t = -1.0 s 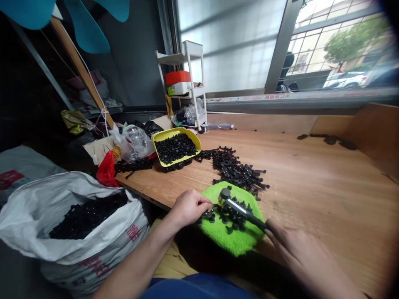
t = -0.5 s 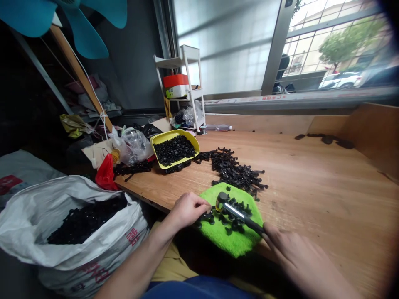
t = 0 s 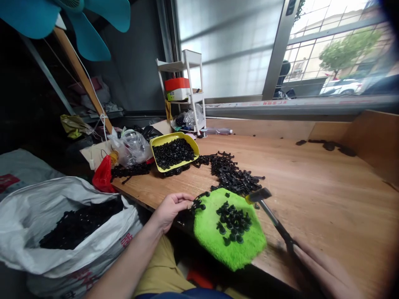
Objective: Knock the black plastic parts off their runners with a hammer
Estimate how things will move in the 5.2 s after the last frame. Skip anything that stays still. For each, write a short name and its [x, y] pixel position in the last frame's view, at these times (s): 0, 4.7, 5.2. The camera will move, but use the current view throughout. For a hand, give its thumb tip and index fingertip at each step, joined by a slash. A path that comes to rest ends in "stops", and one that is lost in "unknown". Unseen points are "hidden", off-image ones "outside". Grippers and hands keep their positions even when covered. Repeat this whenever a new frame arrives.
left hand: [194, 206]/[195, 202] [206, 196]/[202, 195] [207, 197]/[200, 194]

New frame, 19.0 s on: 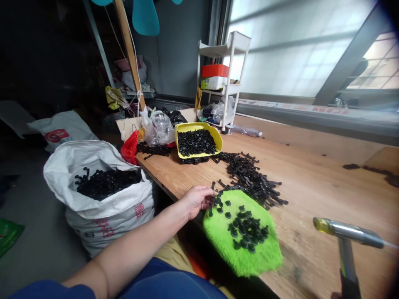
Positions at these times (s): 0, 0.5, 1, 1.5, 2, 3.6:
hammer with yellow tip and black grip: hidden hidden [254, 223] [264, 221] [249, 224] [289, 244]
left hand: [217, 194]/[214, 195] [219, 197]/[213, 198] [219, 196]/[211, 197] [219, 196]/[212, 196] [220, 196]/[213, 195] [226, 191]/[224, 192]

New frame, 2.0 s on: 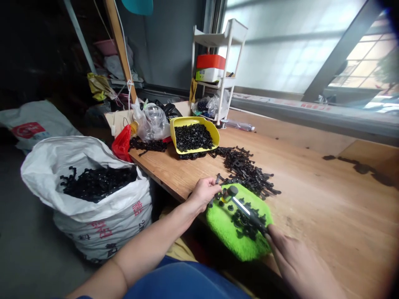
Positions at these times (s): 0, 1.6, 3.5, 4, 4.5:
hammer with yellow tip and black grip: [251, 216] [284, 230] hidden hidden [280, 226]
black plastic runner with parts: [218, 193] [220, 194] [220, 203] [222, 207] [223, 207]
left hand: [221, 191]/[215, 191] [227, 187]/[225, 188] [224, 200]/[225, 198] [225, 204]/[227, 203] [224, 202]/[227, 201]
right hand: [272, 238]/[271, 241] [305, 271]/[297, 253] unknown

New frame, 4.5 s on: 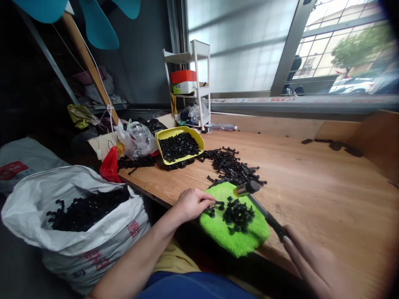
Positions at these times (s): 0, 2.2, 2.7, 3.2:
hammer with yellow tip and black grip: [266, 214] hidden hidden [258, 206]
black plastic runner with parts: [213, 208] [225, 184] stops
left hand: [212, 202]/[216, 201] [229, 186]/[225, 183] stops

